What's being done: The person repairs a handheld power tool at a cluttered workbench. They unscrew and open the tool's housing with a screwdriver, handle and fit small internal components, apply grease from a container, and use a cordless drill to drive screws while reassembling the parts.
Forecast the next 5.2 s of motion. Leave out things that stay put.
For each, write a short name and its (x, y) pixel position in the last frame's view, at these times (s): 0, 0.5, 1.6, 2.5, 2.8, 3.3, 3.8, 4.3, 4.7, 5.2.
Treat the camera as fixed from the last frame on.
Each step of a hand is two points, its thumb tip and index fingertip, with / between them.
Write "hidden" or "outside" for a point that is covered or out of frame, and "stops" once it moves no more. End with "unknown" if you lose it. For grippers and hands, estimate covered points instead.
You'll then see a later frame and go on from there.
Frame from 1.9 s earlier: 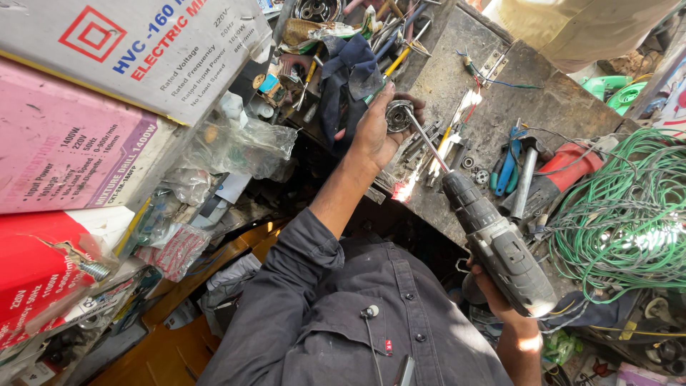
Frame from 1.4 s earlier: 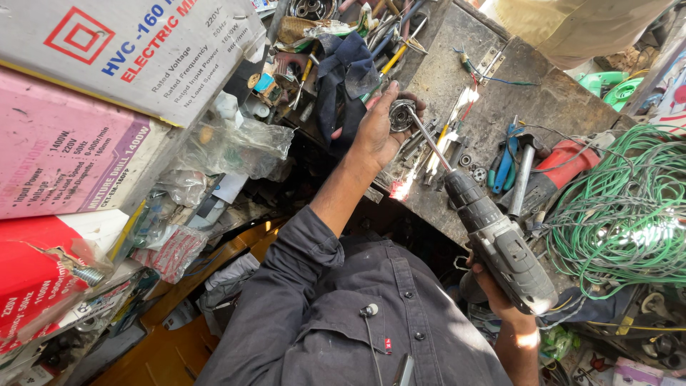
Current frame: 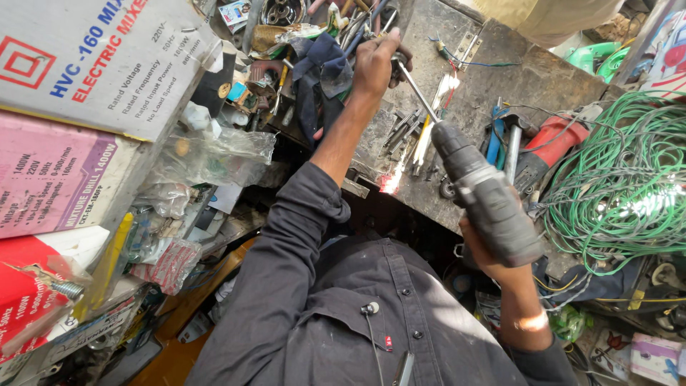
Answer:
grey cordless drill: (488, 199) (490, 215) (493, 219) (491, 219) (473, 223) (458, 228) (459, 224) (452, 230) (454, 227) (462, 223)
round metal bearing housing: (398, 64) (404, 77) (395, 66) (391, 64) (391, 66) (391, 70) (399, 71) (397, 68) (395, 70) (389, 77)
left hand: (394, 31)/(407, 58) (399, 42)/(414, 65) (387, 29)/(408, 50) (371, 28)/(400, 43) (359, 39)/(398, 47) (359, 41)/(396, 49) (395, 34)/(408, 56) (360, 31)/(406, 52) (375, 36)/(402, 54) (365, 46)/(398, 57)
right hand: (460, 222)/(469, 187) (468, 233)/(475, 205) (469, 236)/(480, 212) (464, 237)/(468, 227) (453, 242)/(453, 235) (447, 241)/(453, 216) (446, 246)/(472, 190) (444, 250)/(468, 193) (446, 253)/(463, 192) (449, 249)/(472, 197)

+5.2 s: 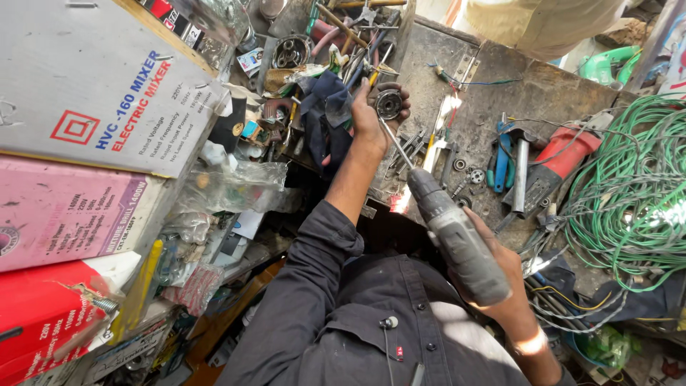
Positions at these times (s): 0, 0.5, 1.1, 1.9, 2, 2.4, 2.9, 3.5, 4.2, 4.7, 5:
grey cordless drill: (454, 238) (606, 224) (591, 219) stops
round metal bearing housing: (388, 104) (376, 136) (378, 151) (312, 139) (314, 133) (340, 134) (334, 129) (321, 117) (349, 151) (351, 166) (351, 190)
dark blue cloth rag: (324, 114) (324, 114) (324, 114) (341, 105) (344, 109) (342, 123) (359, 109) (346, 123) (354, 114) stops
left hand: (364, 79)/(395, 86) (376, 136)/(382, 117) (358, 150)/(379, 136) (287, 143)/(310, 121) (292, 132)/(315, 116) (330, 127)/(345, 114) (325, 139)/(330, 113) (323, 126)/(316, 104) (365, 163)/(352, 128) (337, 172)/(349, 155) (336, 196)/(359, 169)
right hand: (453, 265)/(471, 212) (566, 246)/(631, 232) (576, 256)/(624, 223) (352, 81)/(354, 76) (358, 103)/(357, 96) (344, 127)/(343, 115) (359, 124)/(356, 113) (354, 123)/(346, 108) (503, 171)/(505, 164) (457, 182)/(476, 173) (452, 189)/(458, 178)

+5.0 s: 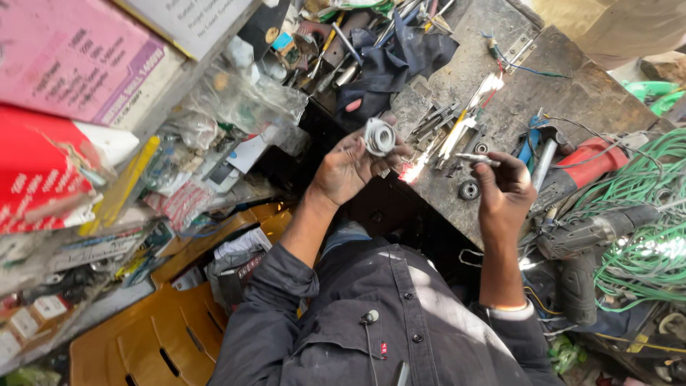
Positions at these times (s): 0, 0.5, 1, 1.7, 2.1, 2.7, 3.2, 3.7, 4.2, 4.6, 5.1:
round metal bearing housing: (378, 137) (369, 140) (405, 110) (401, 112) (401, 112) (401, 112) (401, 112) (405, 113) (433, 133) (421, 144) (420, 148)
short steel spindle shaft: (475, 159) (395, 150) (495, 164) (492, 173) (491, 178) stops
crumpled green and white grease packet: (359, 5) (359, 5) (359, 5) outside (368, 6) (382, 12) (353, 5) (368, 23) stops
left hand: (362, 138)/(393, 118) (354, 148)/(384, 123) (408, 133)/(408, 104) outside (379, 17)/(375, 2) (386, 23)/(391, 11) outside (410, 132)/(419, 91) (416, 131)/(445, 122) (408, 134)/(435, 135) (409, 140)/(432, 140)
right hand: (478, 166)/(487, 156) (402, 157)/(409, 146) (499, 156)/(507, 153) (499, 155)/(512, 145) (427, 49)/(433, 28) (413, 35)/(412, 8) (466, 86)/(468, 59) (493, 180)/(494, 159) (468, 169)/(472, 143) (438, 167)/(438, 139) (432, 173)/(429, 146)

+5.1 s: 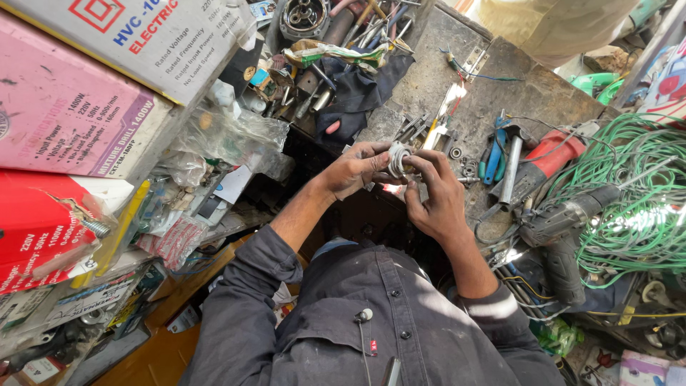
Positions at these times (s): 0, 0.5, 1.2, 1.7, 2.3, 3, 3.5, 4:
left hand: (388, 154)/(409, 152) (392, 181)/(403, 140) (393, 177)/(410, 156) (373, 151)/(401, 164) (381, 152)/(401, 166) (405, 184)/(403, 140) (401, 185)/(414, 135) (407, 181)/(406, 123)
right hand: (413, 183)/(407, 158) (439, 186)/(415, 160) (449, 187)/(406, 161) (429, 200)/(423, 161) (415, 196)/(407, 175) (445, 184)/(420, 170) (425, 199)/(413, 158) (411, 202)/(411, 161)

